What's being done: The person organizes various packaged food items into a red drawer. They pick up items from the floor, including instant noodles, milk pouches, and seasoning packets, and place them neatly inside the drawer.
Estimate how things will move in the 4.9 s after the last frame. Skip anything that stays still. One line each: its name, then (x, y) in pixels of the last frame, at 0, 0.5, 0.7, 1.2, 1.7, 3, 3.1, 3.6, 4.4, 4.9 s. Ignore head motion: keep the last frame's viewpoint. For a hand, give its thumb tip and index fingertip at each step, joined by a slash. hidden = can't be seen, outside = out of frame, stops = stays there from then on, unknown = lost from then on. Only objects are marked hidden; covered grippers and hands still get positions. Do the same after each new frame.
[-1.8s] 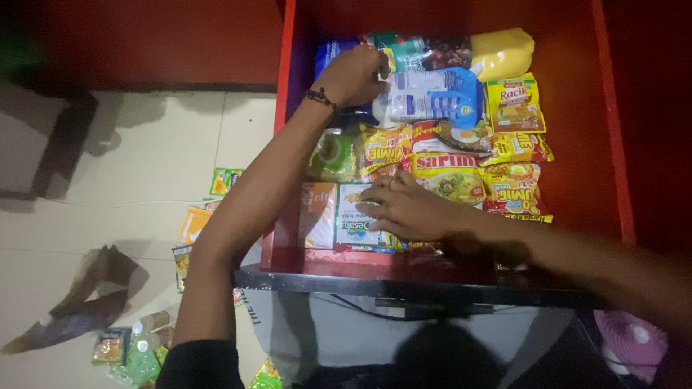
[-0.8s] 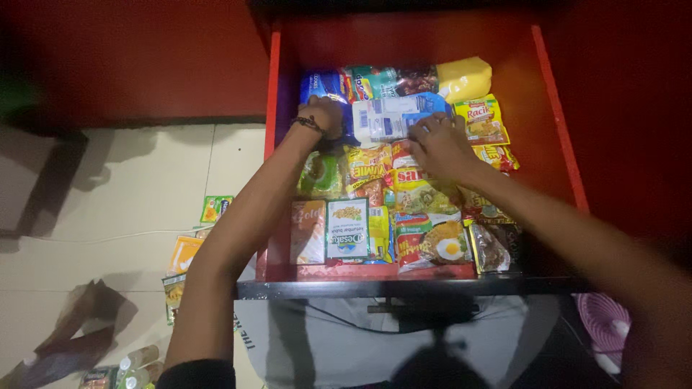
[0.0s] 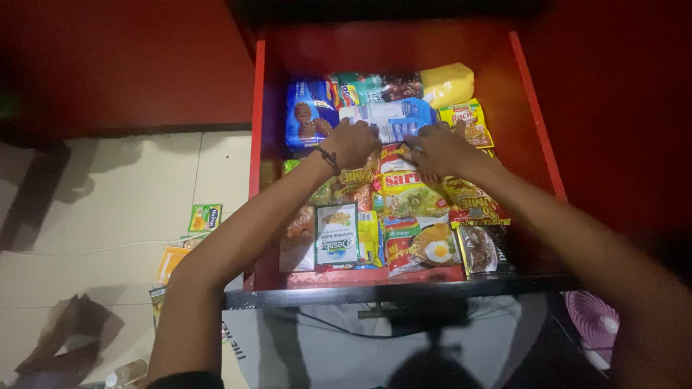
blue and white milk pouch: (389, 119) (389, 119) (389, 118) (383, 118) (383, 116) (382, 121) (379, 118) (371, 121) (383, 113) (383, 113)
left hand: (365, 152)/(373, 149) (367, 157)/(384, 136) (372, 163)/(386, 136) (363, 152)/(370, 125) (364, 147)/(375, 117) (352, 147)/(364, 123) (352, 147)/(364, 127) (240, 186)/(247, 162) (162, 301)/(151, 288) (185, 277)/(165, 275)
right hand: (407, 160)/(407, 140) (401, 158)/(404, 138) (398, 156)/(405, 146) (397, 144)/(400, 114) (391, 144)/(389, 116) (391, 148)/(392, 128) (390, 147)/(392, 125) (380, 140)/(384, 129) (220, 231)/(207, 211) (211, 227)/(208, 201)

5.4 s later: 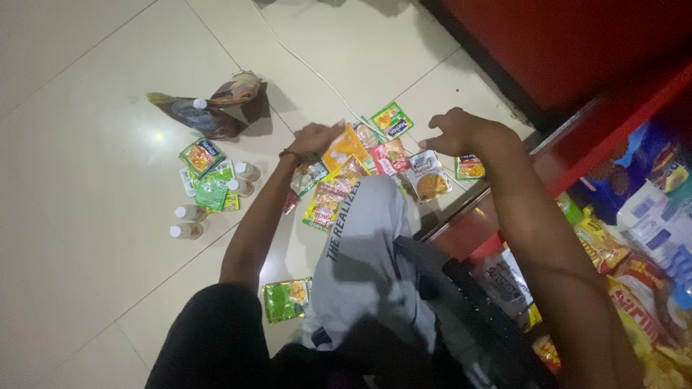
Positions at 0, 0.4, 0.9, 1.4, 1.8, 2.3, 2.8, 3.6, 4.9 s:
white and green Desaku garlic powder sachet: (367, 135) (362, 138) (326, 111) (433, 28) outside outside outside outside outside
orange sachet: (344, 150) (331, 156) (331, 156) (331, 156) hidden hidden hidden hidden hidden
left hand: (346, 135)/(338, 137) (366, 142)/(349, 128) (319, 111)/(317, 111) (399, 74)/(390, 67) outside outside outside outside outside
right hand: (423, 146)/(432, 126) (421, 146)/(432, 126) (428, 141)/(439, 125) (479, 174)/(481, 155) outside outside outside outside outside

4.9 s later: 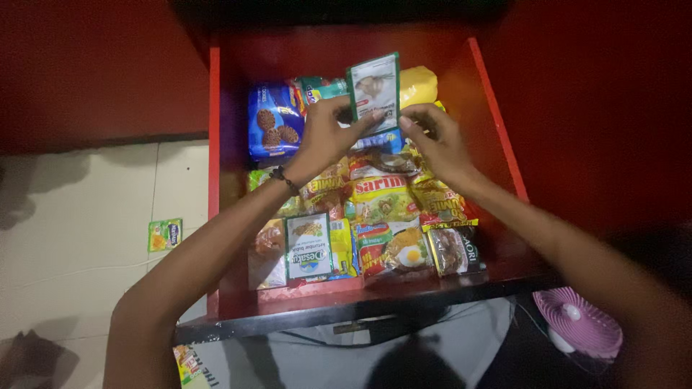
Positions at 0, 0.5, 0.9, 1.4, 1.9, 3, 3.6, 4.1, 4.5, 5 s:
white and green Desaku garlic powder sachet: (374, 94) (391, 122) (377, 90) (381, 94) (388, 120) (387, 103) (399, 115) (392, 134) (363, 175) (353, 188)
left hand: (380, 119)/(375, 111) (387, 138)/(380, 126) (372, 105)/(374, 92) (368, 104)/(366, 96) (381, 133)/(374, 123) (376, 116)/(369, 109) (389, 149)/(380, 145) (327, 146)/(325, 140) (332, 146)/(327, 138) (332, 144)/(329, 133)
right hand: (402, 123)/(400, 118) (408, 117)/(407, 114) (403, 123)/(403, 115) (424, 108)/(423, 106) (420, 115)/(420, 108) (418, 126)/(419, 123) (397, 145)/(393, 139) (401, 150)/(398, 141) (380, 184)/(375, 178) (371, 201)/(367, 183)

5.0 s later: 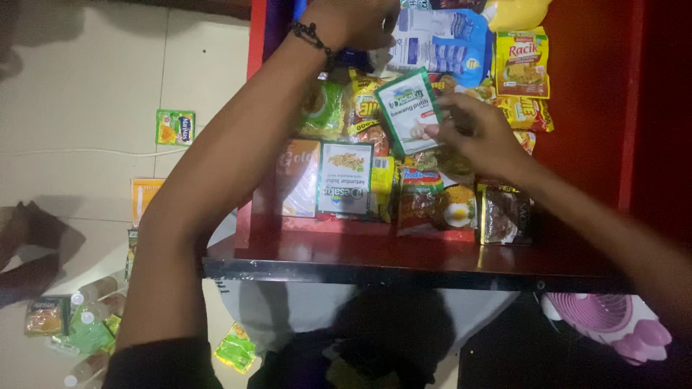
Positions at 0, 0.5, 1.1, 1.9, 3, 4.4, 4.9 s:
white and green Desaku garlic powder sachet: (412, 111) (341, 167) (338, 180) (344, 183) (334, 182) stops
left hand: (389, 43)/(388, 25) (384, 43)/(381, 25) (383, 46)/(379, 29) (384, 50)/(380, 34) (362, 83)/(372, 51) (398, 74)/(402, 53) (386, 94)/(414, 46)
right hand: (431, 132)/(429, 108) (399, 179)/(387, 155) (360, 205)/(330, 194) (372, 204)/(361, 196) (390, 160)/(385, 136) (477, 86)/(473, 69) (470, 90)/(463, 86)

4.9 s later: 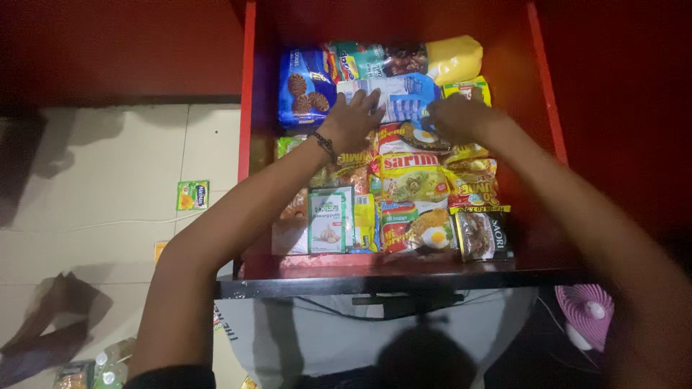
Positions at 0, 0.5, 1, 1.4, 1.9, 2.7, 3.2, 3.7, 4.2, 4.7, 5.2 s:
green Marimas orange drink sachet: (192, 196) (192, 196) (192, 196) (192, 196) (192, 196) (192, 196) (192, 196) (195, 203) (158, 194) (260, 89) (421, 103)
left hand: (366, 145)/(382, 107) (361, 146)/(380, 107) (362, 135)/(365, 115) (361, 135)/(361, 122) (207, 164)/(198, 162) (164, 270)/(133, 270) (150, 268)/(147, 273) (167, 217)/(146, 218) (142, 206)/(143, 212) (208, 119)/(226, 109) (425, 108)/(417, 120)
right hand: (433, 134)/(427, 131) (412, 130)/(406, 106) (408, 140)/(402, 109) (415, 152)/(396, 113) (405, 141)/(408, 122) (195, 215)/(179, 196) (192, 209)/(189, 192) (194, 200)/(197, 180) (159, 176)/(160, 161) (326, 177)/(318, 155) (438, 115)/(432, 109)

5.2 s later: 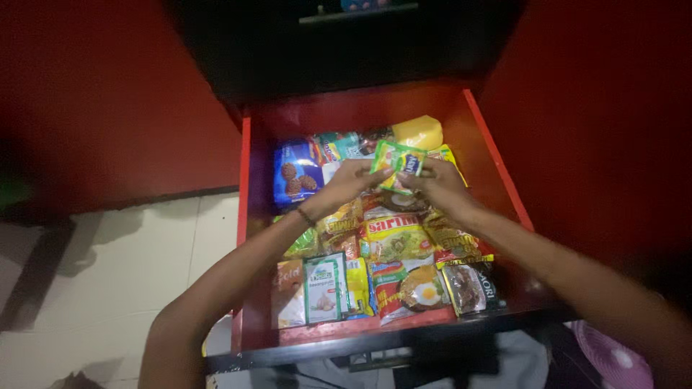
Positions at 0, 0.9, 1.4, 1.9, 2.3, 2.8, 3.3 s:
green Marimas orange drink sachet: (397, 165) (383, 159) (380, 150) (369, 142) (365, 141) (398, 170) (395, 146)
left hand: (392, 170)/(389, 181) (373, 163)/(373, 165) (375, 164)/(374, 162) (372, 160)/(368, 155) (365, 159)/(361, 148) (374, 167)/(380, 154) (383, 163)/(376, 153)
right hand: (403, 174)/(398, 170) (401, 166)/(403, 171) (403, 166)/(401, 167) (418, 147)/(414, 149) (426, 140)/(415, 151) (413, 156)/(410, 162) (424, 138)/(413, 144)

